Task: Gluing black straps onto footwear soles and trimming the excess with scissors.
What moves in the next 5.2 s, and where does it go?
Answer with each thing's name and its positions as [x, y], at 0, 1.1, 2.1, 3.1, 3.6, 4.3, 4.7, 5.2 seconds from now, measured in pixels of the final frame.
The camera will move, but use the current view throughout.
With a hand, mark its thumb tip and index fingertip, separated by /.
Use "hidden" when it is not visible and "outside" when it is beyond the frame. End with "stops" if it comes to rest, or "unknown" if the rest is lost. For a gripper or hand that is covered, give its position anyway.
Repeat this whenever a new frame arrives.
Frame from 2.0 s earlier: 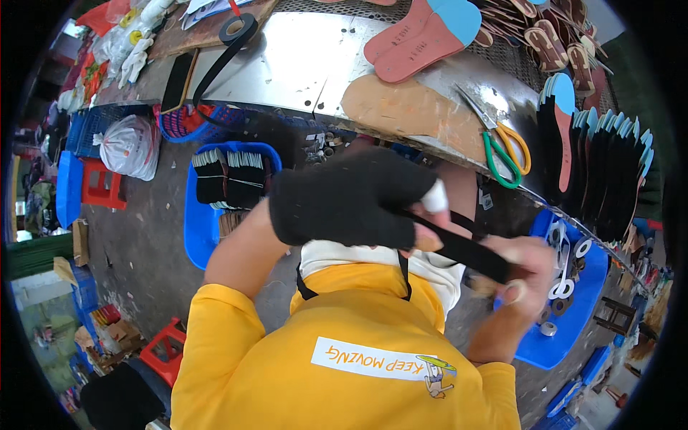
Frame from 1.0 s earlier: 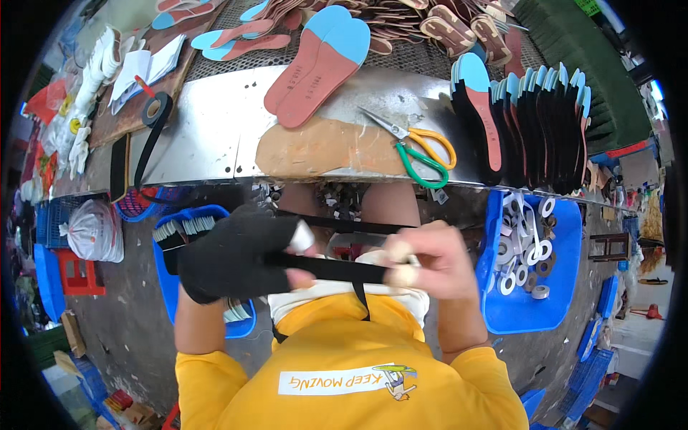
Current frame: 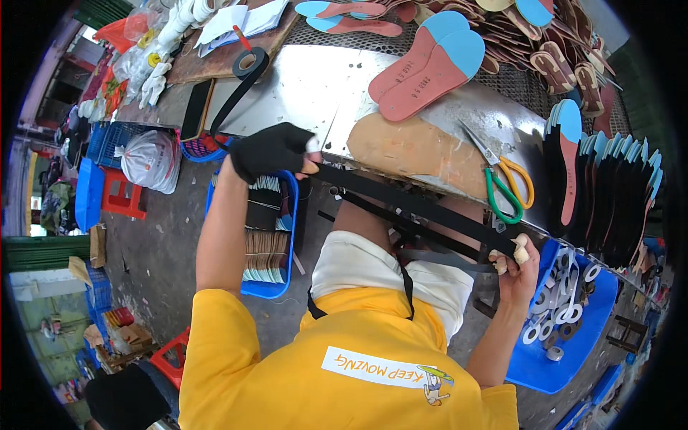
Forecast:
scissors with green and yellow handles: [497, 167] [484, 247] [491, 244] [511, 168] stops
long black strap: [414, 204] [412, 198] [440, 230] [461, 237] [477, 196] [478, 202] [491, 211] [493, 203]
red insole with blue toe: [432, 77] [432, 77] [432, 77] [429, 92] [435, 90] [430, 78] [441, 115] [400, 112]
red insole with blue toe: [406, 60] [406, 60] [406, 60] [407, 66] [422, 42] hidden hidden hidden
red insole with blue toe: hidden hidden hidden hidden hidden [418, 115] [418, 115] [466, 128]
left hand: [311, 172]/[311, 167] [402, 210]/[406, 201] [407, 229]/[408, 211] [383, 98]/[372, 107] [430, 50]/outside [416, 82]/[436, 63] [417, 123]/[438, 108] [366, 111]/[358, 83]
right hand: [517, 248]/[511, 250] [471, 260]/[481, 243] [471, 259]/[488, 241] [537, 157]/[533, 142] [499, 67]/[497, 45] [463, 110]/[470, 71] [469, 144]/[459, 119] [528, 116]/[529, 123]

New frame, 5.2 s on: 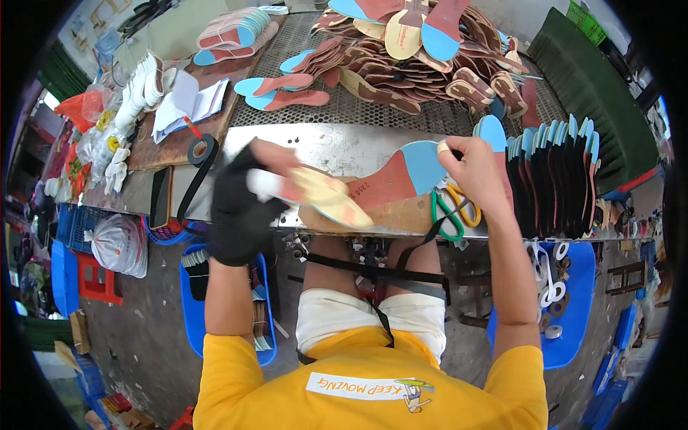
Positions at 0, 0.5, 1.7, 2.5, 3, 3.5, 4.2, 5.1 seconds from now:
long black strap: [430, 234] [410, 242] [478, 264] [396, 248] [371, 245] [354, 184] [364, 187] [400, 205]
red insole with blue toe: [328, 197] [302, 203] [316, 173] [350, 191] [342, 199] [335, 199] [345, 197] [374, 208]
red insole with blue toe: hidden [271, 199] hidden [265, 164] stops
red insole with blue toe: [392, 180] [353, 116] [359, 115] stops
left hand: [303, 199]/[293, 179] [264, 150]/[262, 126] [286, 151]/[289, 135] [321, 191]/[306, 161] [331, 199]/[322, 179] [333, 195]/[326, 182] [329, 189]/[344, 180] [378, 202]/[377, 189]
right hand: [443, 152]/[446, 157] [399, 142]/[396, 127] [491, 201]/[475, 171] [415, 223]/[410, 215] [375, 192]/[372, 186] [349, 186]/[352, 177] [378, 191]/[380, 183] [416, 215]/[418, 205]

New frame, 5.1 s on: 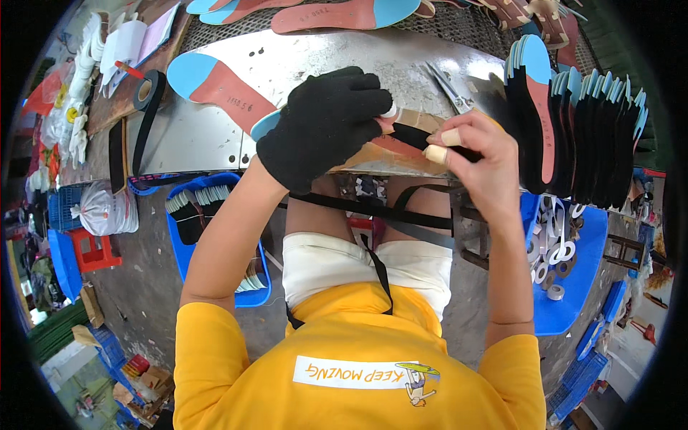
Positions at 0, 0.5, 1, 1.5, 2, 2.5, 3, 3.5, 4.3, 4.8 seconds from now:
long black strap: [412, 135] [413, 167] [397, 193] [364, 141] [359, 160] [367, 157] [367, 141] [343, 177] [356, 97] [356, 97]
red insole with blue toe: [371, 140] [355, 166] [285, 242] [298, 179] [327, 170] [339, 170] [339, 147] [291, 155] [322, 79] [322, 79]
left hand: [377, 129]/[376, 110] [372, 171]/[381, 150] [297, 244]/[303, 204] [251, 116]/[283, 93] [287, 129]/[299, 100] [307, 121]/[314, 99] [342, 126]/[352, 97] [304, 154]/[316, 127] [459, 177]/[459, 152] [459, 211]/[459, 205]
right hand: [434, 151]/[437, 137] [422, 173]/[422, 161] [488, 206]/[479, 200] [395, 200]/[407, 188] [382, 183]/[399, 168] [381, 183]/[397, 172] [375, 171]/[379, 160] [525, 143]/[454, 86] [530, 161]/[466, 95] [516, 166]/[447, 116]

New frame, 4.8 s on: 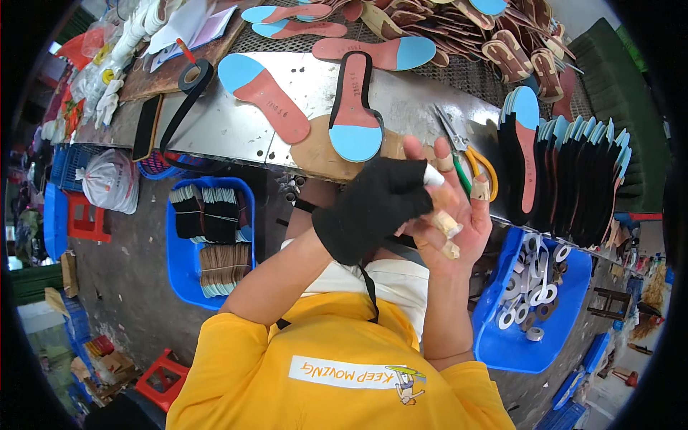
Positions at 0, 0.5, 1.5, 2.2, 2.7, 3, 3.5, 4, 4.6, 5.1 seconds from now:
scissors with green and yellow handles: [464, 153] [464, 153] [464, 153] [464, 153] [464, 153] [464, 153] [464, 153] [442, 189] [410, 225] [472, 166]
long black strap: [377, 118] [377, 118] [377, 118] [396, 141] [398, 196] [397, 195] [381, 197] [367, 175] [422, 247] [422, 247]
red insole with blue toe: [354, 105] [354, 105] [354, 105] [369, 127] [351, 183] [344, 185] [343, 201] [318, 198] [324, 187] [358, 175]
left hand: [440, 209]/[441, 207] [406, 180]/[407, 155] [422, 227]/[433, 209] [374, 114]/[368, 109] [369, 155]/[383, 166] [348, 155]/[363, 162] [338, 164]/[367, 176] [311, 162]/[331, 164] [320, 159]/[336, 160] [383, 193]/[375, 167]
right hand: [488, 180]/[438, 140] [507, 177]/[455, 131] [513, 209]/[467, 137] [403, 172]/[417, 136] [414, 214]/[411, 186] [405, 218]/[406, 203] [461, 190]/[458, 173] [441, 224]/[445, 198] [401, 253]/[421, 235] [397, 210]/[409, 215]

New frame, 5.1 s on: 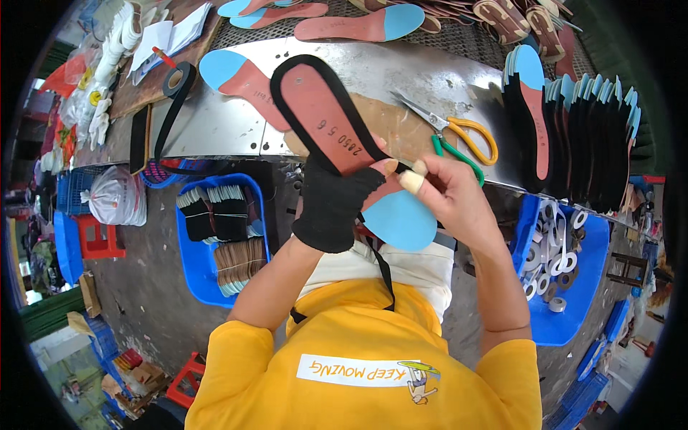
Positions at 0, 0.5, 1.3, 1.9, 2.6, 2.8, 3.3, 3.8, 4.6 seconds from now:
long black strap: [436, 225] [436, 225] [436, 225] [436, 225] [436, 225] [436, 225] [436, 225] [436, 225] [426, 242]
red insole with blue toe: [355, 154] [405, 183] [405, 186] [428, 168] [429, 168] [420, 155] [415, 162] [533, 90] [528, 101]
left hand: [386, 170]/[374, 144] [401, 167]/[399, 151] [406, 178]/[407, 163] [410, 183]/[416, 162] [397, 219]/[407, 180] [392, 212]/[394, 185] [385, 214]/[392, 185] [375, 179]/[389, 148] [245, 111]/[266, 73]
right hand: [405, 188]/[418, 192] [419, 137]/[438, 157] [394, 143]/[420, 85] [453, 94]/[450, 99] [465, 94]/[465, 91] [406, 136]/[450, 73] [425, 108]/[441, 60] [533, 122]/[541, 110] [453, 162]/[439, 156]

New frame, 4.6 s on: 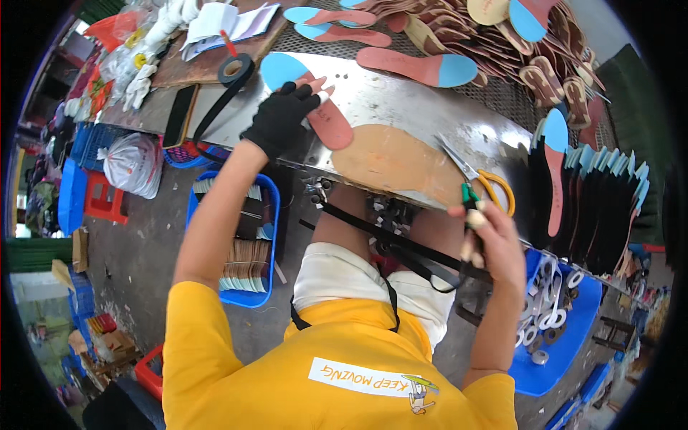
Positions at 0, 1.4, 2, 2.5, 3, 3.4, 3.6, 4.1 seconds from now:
long black strap: [443, 277] hidden [434, 201] [423, 146] [433, 152] [440, 158] [445, 164] [466, 180]
red insole with blue toe: [308, 97] [418, 160] [404, 150] [401, 149] [416, 156] [422, 160] [426, 162] [443, 171]
left hand: [304, 119]/[335, 89] [390, 151]/[400, 136] [402, 152]/[401, 134] [402, 149]/[403, 133] [396, 154]/[421, 141] [421, 151]/[425, 140] [426, 151]/[432, 136] [439, 170]/[447, 162]

